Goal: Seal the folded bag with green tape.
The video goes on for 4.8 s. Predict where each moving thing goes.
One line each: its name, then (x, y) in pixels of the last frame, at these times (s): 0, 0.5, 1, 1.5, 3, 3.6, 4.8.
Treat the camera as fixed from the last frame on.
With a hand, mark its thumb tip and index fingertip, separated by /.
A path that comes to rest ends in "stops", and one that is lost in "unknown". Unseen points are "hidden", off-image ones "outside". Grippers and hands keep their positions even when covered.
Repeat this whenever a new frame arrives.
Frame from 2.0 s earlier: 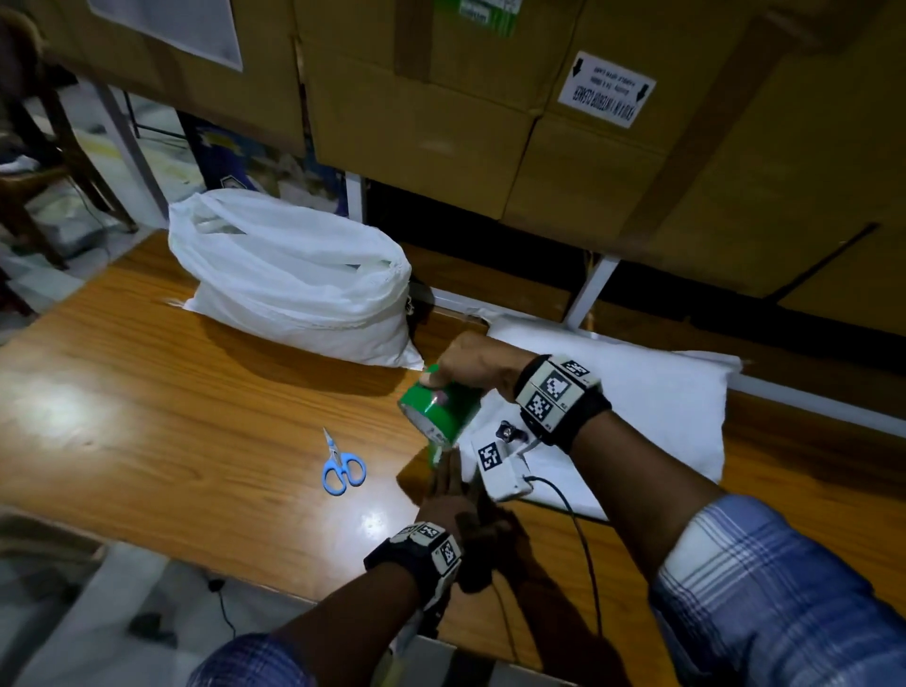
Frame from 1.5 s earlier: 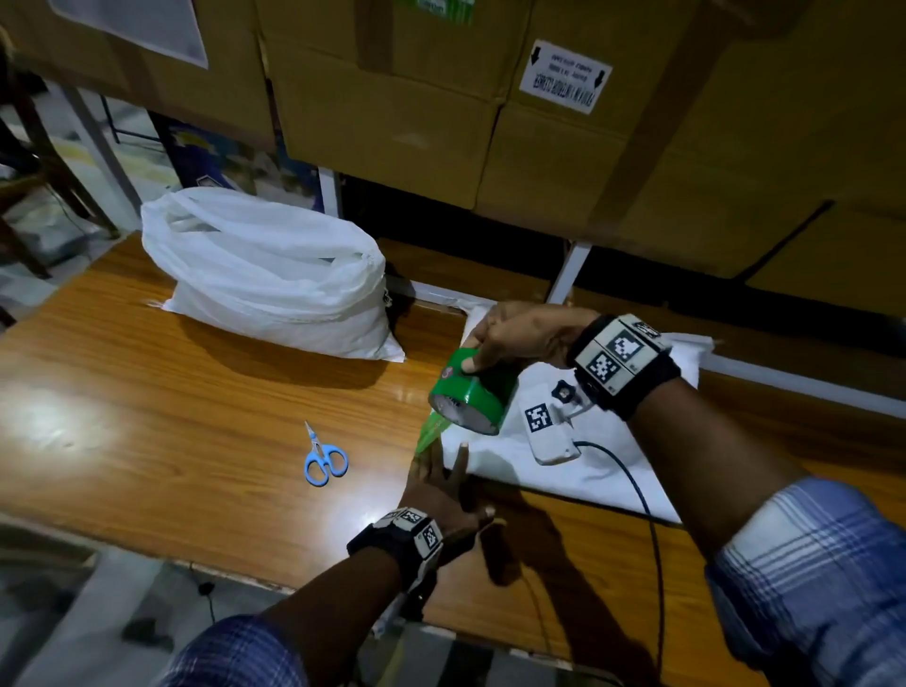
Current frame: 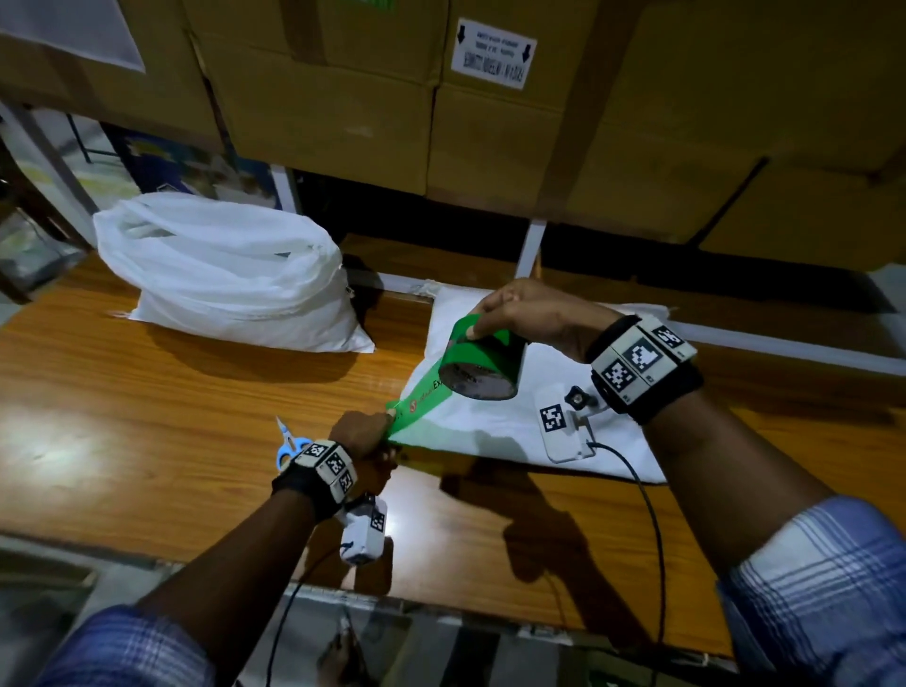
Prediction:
green tape roll: (481, 360) (542, 404) (588, 428) (641, 443) (703, 467) (676, 462) (705, 464)
left hand: (393, 413)/(390, 430) (381, 410)/(372, 426) (378, 404)/(375, 418) (375, 402)/(370, 408) (388, 405)/(383, 416) (386, 402)/(381, 417) (512, 461)/(506, 412)
right hand: (469, 335)/(468, 334) (502, 369)/(531, 377) (562, 402)/(584, 411) (653, 411)/(658, 429) (671, 439)/(705, 453) (650, 445)/(680, 442) (551, 455)/(547, 423)

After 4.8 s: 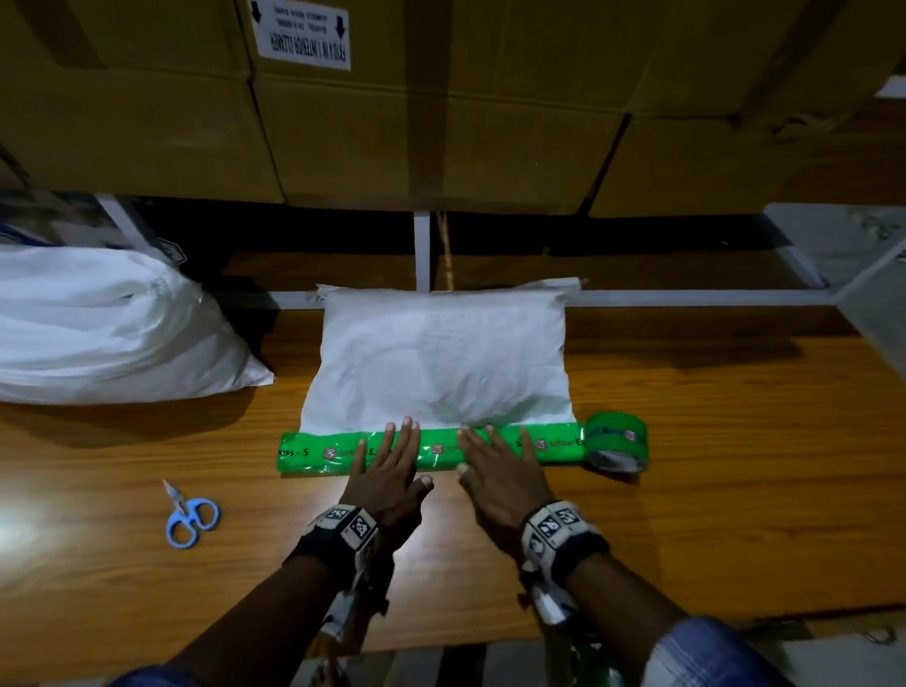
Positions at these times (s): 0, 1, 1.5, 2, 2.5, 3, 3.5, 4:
blue-handled scissors: (188, 516) (188, 516) (188, 516) (188, 516) (188, 516) (188, 516) (281, 504) (391, 490)
left hand: (429, 477)/(418, 425) (437, 479)/(422, 421) (417, 478)/(417, 435) (415, 477)/(412, 432) (380, 470)/(387, 433) (355, 464)/(353, 435) (249, 504)/(230, 497) (373, 480)/(382, 443)
right hand: (466, 463)/(461, 428) (603, 462)/(628, 382) (436, 472)/(436, 435) (526, 458)/(549, 428) (418, 475)/(414, 438) (518, 455)/(532, 423) (448, 472)/(442, 445) (423, 507)/(404, 496)

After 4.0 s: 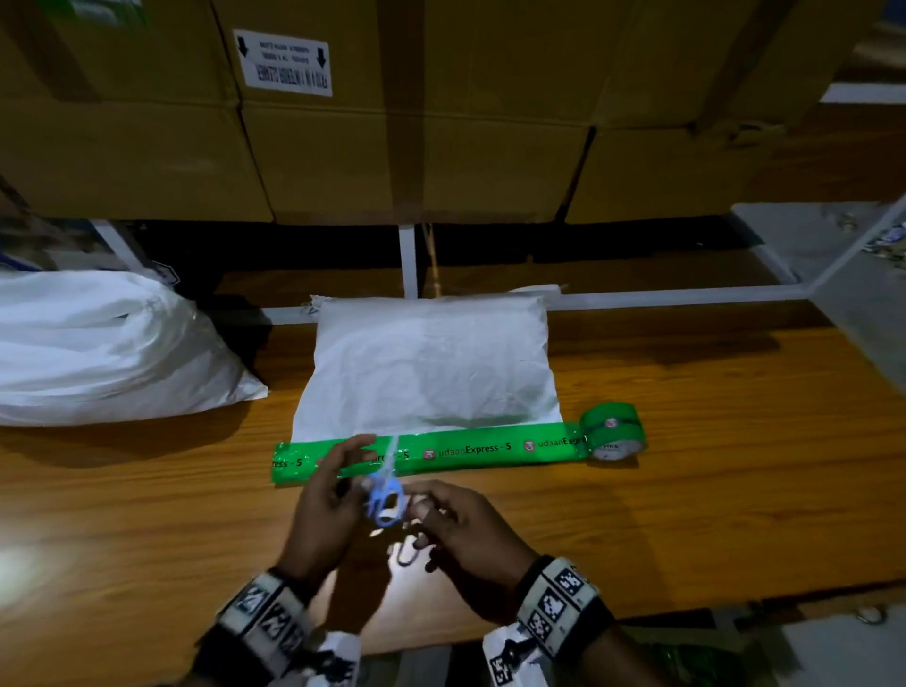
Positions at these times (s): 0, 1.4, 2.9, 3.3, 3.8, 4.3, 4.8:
blue-handled scissors: (386, 492) (608, 502) (629, 496) (615, 473) (620, 474) (611, 470) (612, 469)
left hand: (369, 483)/(376, 446) (579, 454)/(605, 409) (575, 443)/(619, 417) (573, 444)/(619, 407) (572, 442)/(618, 408) (571, 438)/(611, 404) (577, 441)/(629, 404)
right hand: (418, 506)/(399, 496) (591, 498)/(592, 512) (609, 499)/(621, 514) (595, 473)/(619, 495) (601, 470)/(614, 494) (591, 473)/(607, 487) (590, 472)/(604, 485)

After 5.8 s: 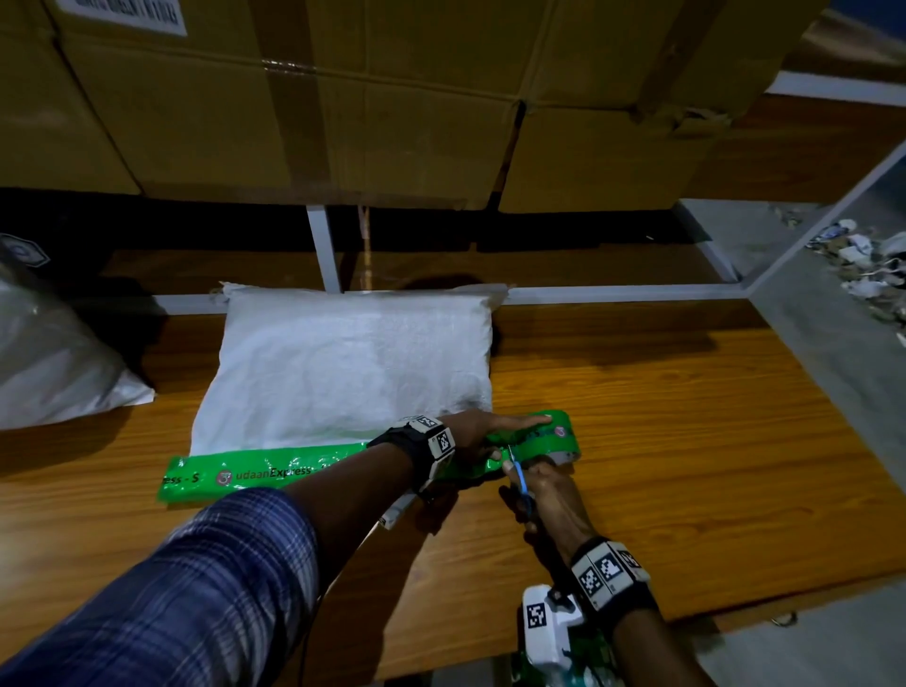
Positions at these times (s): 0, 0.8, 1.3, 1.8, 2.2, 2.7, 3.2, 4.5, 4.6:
green tape roll: (548, 438) (549, 437) (544, 440) (542, 443) (564, 457) stops
blue-handled scissors: (520, 476) (515, 478) (519, 549) stops
left hand: (496, 452)/(541, 414) (485, 461)/(544, 418) (480, 456)/(544, 418) (485, 460)/(545, 419) (478, 460)/(507, 389) (429, 448)/(443, 429) (267, 509)/(270, 450) (241, 485)/(245, 435) (246, 486)/(250, 447)
right hand: (503, 464)/(519, 486) (496, 468)/(517, 490) (528, 566)/(522, 526) (563, 474)/(581, 418) (584, 441)/(588, 467) (509, 464)/(507, 444) (373, 474)/(385, 442) (246, 503)/(250, 456) (251, 505)/(257, 459)

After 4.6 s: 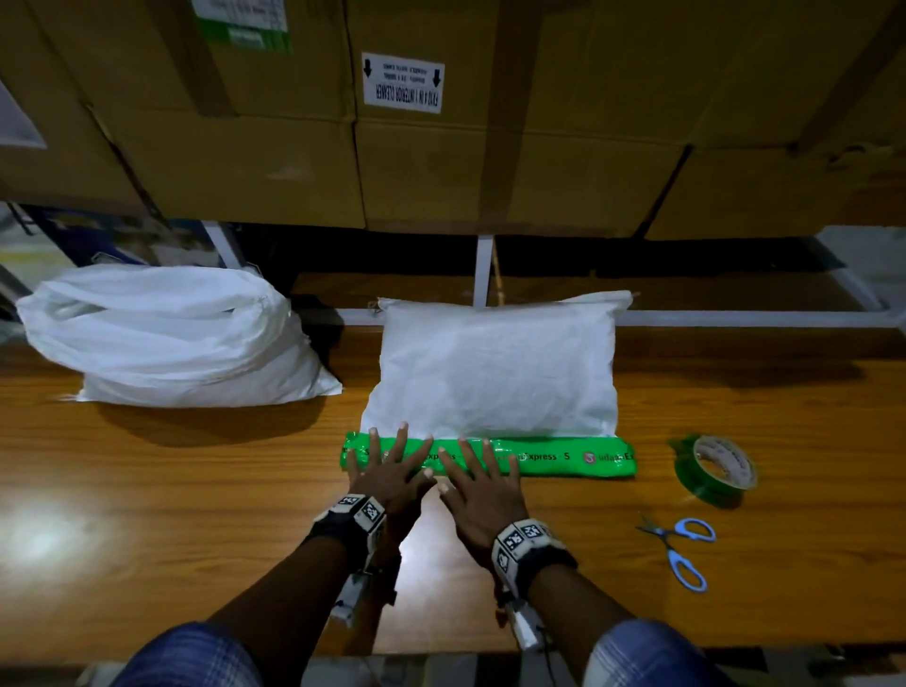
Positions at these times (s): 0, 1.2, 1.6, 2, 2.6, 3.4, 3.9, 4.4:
folded white woven bag: (494, 382) (491, 378) (483, 428) (550, 447) (489, 313) (475, 398) stops
left hand: (434, 466)/(430, 435) (430, 470)/(445, 448) (455, 406)/(471, 384) (448, 349)/(505, 292) (412, 290)/(420, 259) (452, 512)/(453, 475) (401, 501)/(414, 454) (380, 490)/(399, 456)
right hand: (442, 481)/(442, 445) (509, 422)/(505, 437) (534, 390)/(534, 357) (559, 396)/(538, 337) (569, 298)/(543, 265) (451, 496)/(452, 459) (549, 497)/(552, 457) (548, 507)/(552, 458)

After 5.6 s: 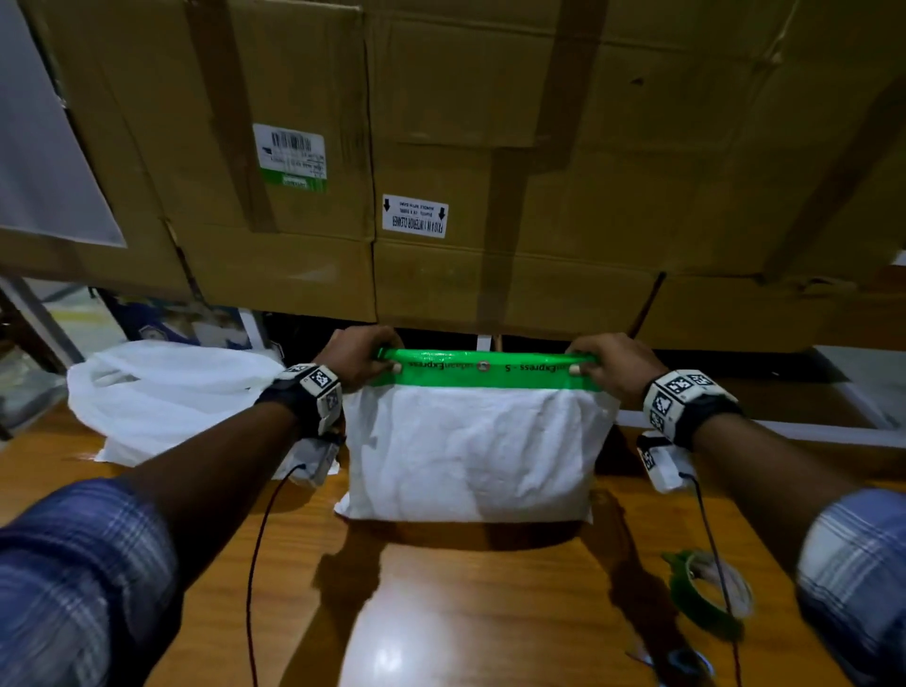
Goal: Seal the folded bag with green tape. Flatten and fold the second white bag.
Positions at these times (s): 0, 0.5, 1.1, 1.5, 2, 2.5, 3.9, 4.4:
green tape roll: (711, 592) (711, 592) (711, 592) (711, 592) (711, 592) (711, 592) (485, 542) (433, 536)
folded white woven bag: (474, 439) (473, 419) (475, 397) stops
blue-handled scissors: (675, 666) (675, 666) (675, 666) (675, 666) (675, 666) hidden (422, 583) (357, 584)
left hand: (398, 368)/(397, 350) (404, 347)/(410, 334) (406, 333)/(412, 322) (408, 332)/(417, 313) (413, 399)/(412, 396) (329, 464)/(332, 463) (421, 606)/(435, 594) (323, 559)/(342, 526)
right hand: (573, 367)/(567, 363) (558, 343)/(552, 338) (561, 335)/(556, 328) (557, 331)/(553, 313) (513, 414)/(506, 396) (488, 481)/(472, 458) (486, 562)/(479, 552) (429, 542)/(426, 518)

